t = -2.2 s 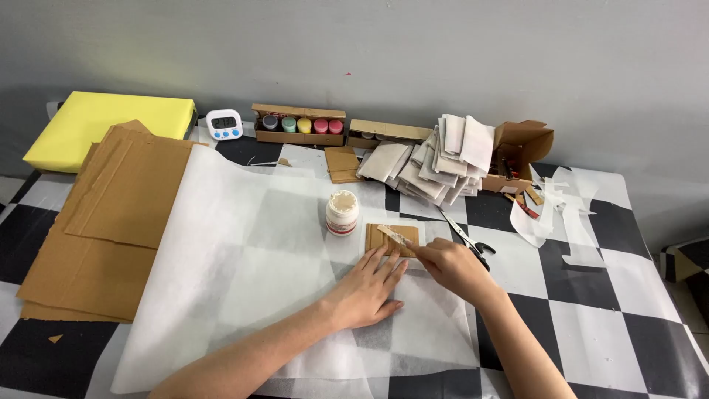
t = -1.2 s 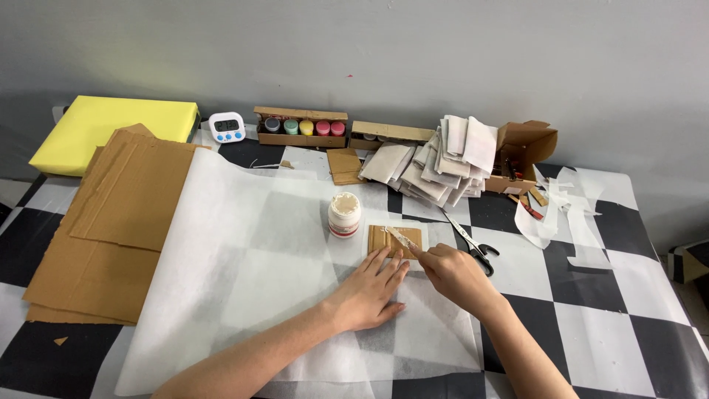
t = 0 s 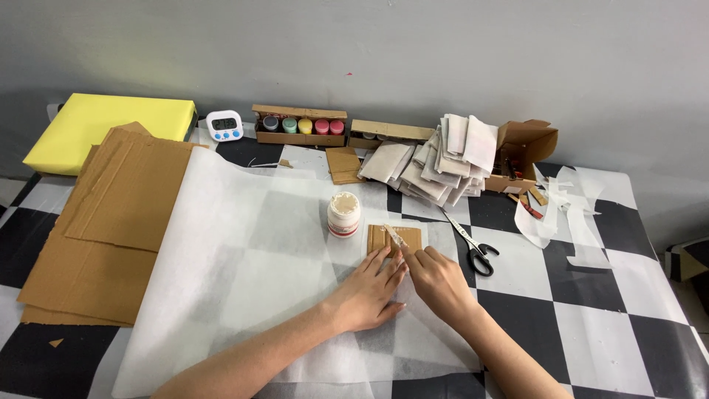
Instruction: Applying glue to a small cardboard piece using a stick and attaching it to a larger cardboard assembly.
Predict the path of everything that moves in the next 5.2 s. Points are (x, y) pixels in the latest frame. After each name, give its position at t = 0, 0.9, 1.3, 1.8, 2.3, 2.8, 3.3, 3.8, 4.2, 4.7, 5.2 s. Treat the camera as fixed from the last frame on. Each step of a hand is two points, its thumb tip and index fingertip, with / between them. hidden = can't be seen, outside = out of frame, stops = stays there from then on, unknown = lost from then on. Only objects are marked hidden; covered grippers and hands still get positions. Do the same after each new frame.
glue-covered spreading stick: (400, 243) (424, 237) (435, 231) (411, 242) (421, 251) (403, 248) (419, 249) (400, 247) (390, 246) (405, 245) (419, 218)
left hand: (408, 307)/(406, 266) (405, 303)/(406, 263) (405, 302)/(407, 262) (406, 303)/(406, 261) (404, 301)/(406, 261) (405, 301)/(405, 262) (403, 300)/(404, 264) (404, 299)/(405, 262) (404, 300)/(402, 266) (403, 300)/(404, 263) (402, 294)/(404, 261)
right hand: (423, 261)/(405, 245) (446, 237)/(433, 240) (454, 235)/(442, 233) (431, 259)/(416, 244) (435, 274)/(425, 260) (420, 270)/(408, 258) (438, 274)/(423, 258) (413, 270)/(406, 263) (404, 268)/(395, 255) (426, 263)/(409, 254) (446, 236)/(432, 223)

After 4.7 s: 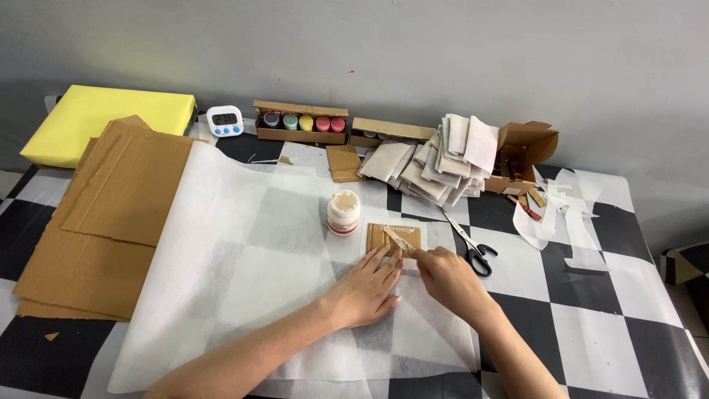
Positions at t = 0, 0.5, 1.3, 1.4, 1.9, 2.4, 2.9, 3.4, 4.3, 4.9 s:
white glue jar with red label: (343, 213) (343, 213) (351, 215) (359, 223) (379, 252) (374, 262) (374, 265) (372, 259) (374, 268) (375, 268)
glue-covered spreading stick: (404, 244) (420, 217) (432, 223) (431, 223) (434, 255) (410, 275) (404, 271) (401, 271) (385, 275) (385, 282)
left hand: (402, 299)/(403, 262) (401, 292)/(403, 260) (368, 235)/(347, 199) (377, 243)/(359, 206) (384, 266)/(385, 230) (363, 231)/(377, 247) (363, 227)/(376, 250) (361, 224)/(380, 243) (371, 228)/(389, 257) (372, 227)/(388, 255)
right hand: (425, 262)/(408, 253) (445, 236)/(432, 222) (462, 242)/(453, 227) (464, 244)/(456, 227) (465, 260)/(451, 255) (427, 288)/(417, 279) (416, 278)/(409, 274) (422, 282)/(408, 271) (389, 282)/(387, 273) (394, 288)/(392, 282)

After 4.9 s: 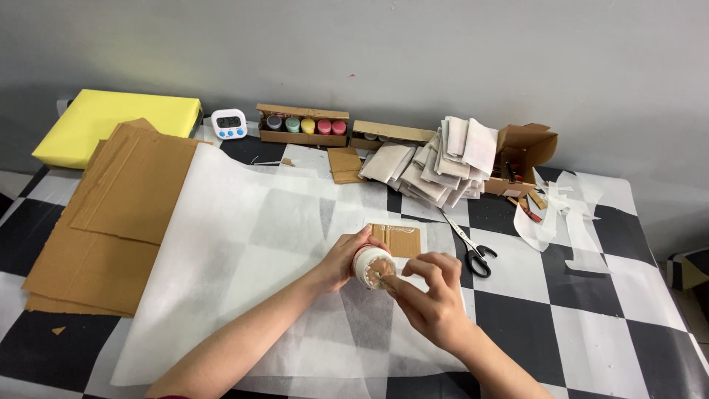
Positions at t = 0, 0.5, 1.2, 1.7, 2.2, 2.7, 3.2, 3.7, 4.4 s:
white glue jar with red label: (373, 266) (373, 266) (372, 269) (373, 262) (377, 251) (378, 252) (377, 264) (377, 259) (375, 266)
glue-covered spreading stick: (381, 278) (382, 281) (380, 286) (380, 271) (391, 269) (403, 267) (394, 266) (397, 269) (401, 271)
left hand: (371, 226)/(387, 254) (369, 225)/(386, 253) (370, 225)/(387, 256) (368, 225)/(385, 249) (363, 226)/(383, 234) (359, 220)/(388, 246) (374, 232)/(385, 264) stops
right hand: (390, 284)/(389, 278) (386, 283)/(385, 276) (381, 290)/(383, 285) (386, 278)/(385, 274) (396, 271)/(393, 267) (410, 280)/(411, 278) (396, 272)/(399, 269) (404, 275)/(405, 283) (407, 271)/(407, 268)

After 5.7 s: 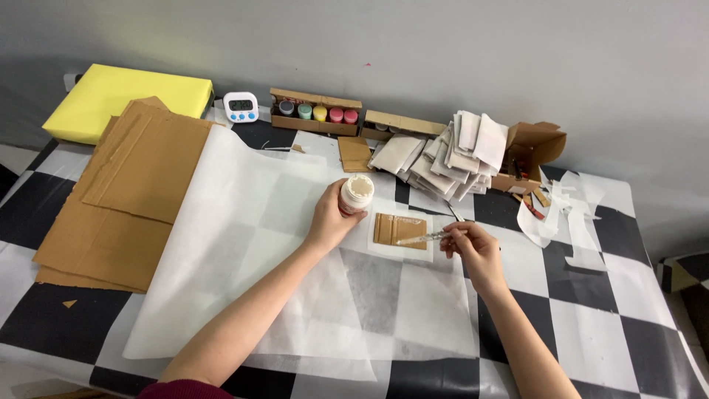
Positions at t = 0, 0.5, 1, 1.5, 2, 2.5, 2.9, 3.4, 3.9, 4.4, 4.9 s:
glue-covered spreading stick: (425, 237) (423, 234) (424, 235) (425, 235) (440, 210) (370, 184) (360, 181) stops
small creased cardboard rectangle: (400, 231) (400, 231) (400, 231) (400, 231) (400, 231) (400, 231) (400, 231) (400, 231) (398, 231) (424, 211) (406, 242)
left hand: (365, 215)/(348, 179) (379, 235)/(397, 210) (378, 234)/(392, 209) (379, 234)/(393, 210) (373, 210)/(344, 171) (367, 217)/(347, 171) (366, 214)/(344, 171) (362, 211)/(338, 170) (372, 217)/(360, 185) (381, 233)/(376, 200) (400, 252)/(401, 218)
right hand: (454, 231)/(445, 229) (451, 228)/(440, 229) (450, 229)/(439, 230) (454, 227)/(445, 231) (475, 215)/(463, 205) (383, 178)/(382, 177) (377, 177)/(366, 172) (411, 245)/(406, 177) (417, 253)/(413, 200) (446, 239)/(451, 189) (438, 257)/(421, 212)

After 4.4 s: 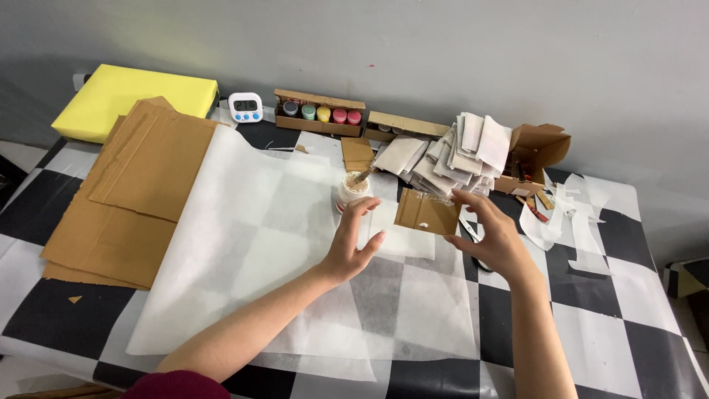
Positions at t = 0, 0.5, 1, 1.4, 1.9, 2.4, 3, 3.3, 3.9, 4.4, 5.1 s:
small creased cardboard rectangle: (427, 212) (408, 243) (393, 226) stops
left hand: (383, 234)/(378, 201) (401, 253)/(403, 219) (395, 237)/(393, 220) (395, 239)/(394, 220) (397, 240)/(398, 222) (397, 241)/(398, 223) (396, 229)/(398, 221) (395, 226)/(396, 219) (393, 228)/(394, 222) (394, 232)/(398, 225) (391, 228)/(394, 216)
right hand: (448, 241)/(454, 190) (440, 258)/(423, 213) (412, 260)/(403, 243) (409, 256)/(402, 235) (408, 255)/(400, 235) (411, 250)/(408, 224) (409, 262)/(402, 236) (396, 271)/(386, 248) (398, 268)/(390, 243) (413, 257)/(410, 225) (409, 264)/(396, 246)

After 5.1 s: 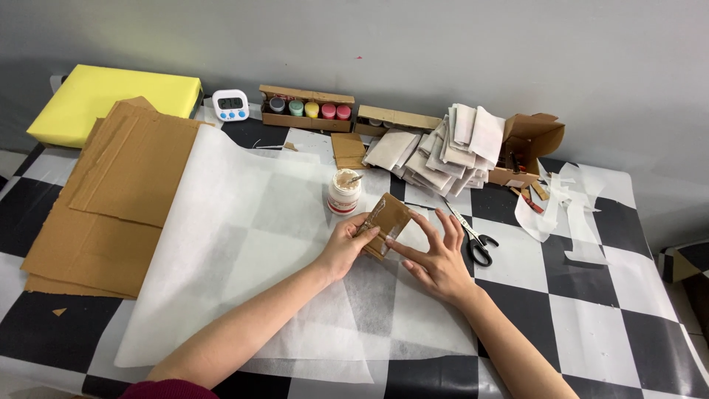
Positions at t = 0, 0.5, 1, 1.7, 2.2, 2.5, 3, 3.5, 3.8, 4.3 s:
small creased cardboard rectangle: (384, 225) (385, 228) (386, 226) (386, 230) (389, 254) (386, 254) (385, 250) (384, 250) (383, 249) (385, 256)
left hand: (384, 227)/(387, 214) (388, 231)/(392, 218) (387, 230)/(392, 218) (385, 233)/(388, 220) (396, 255)/(401, 235) (399, 253)/(405, 238) (396, 249)/(402, 234) (396, 248)/(402, 234) (394, 247)/(400, 232) (399, 253)/(406, 240)
right hand: (402, 263)/(389, 245) (405, 258)/(393, 234) (403, 260)/(395, 232) (414, 266)/(396, 244) (410, 257)/(412, 219) (408, 259)/(396, 233) (422, 252)/(405, 243) (403, 262)/(399, 239) (405, 270)/(399, 242) (393, 267)/(392, 226)

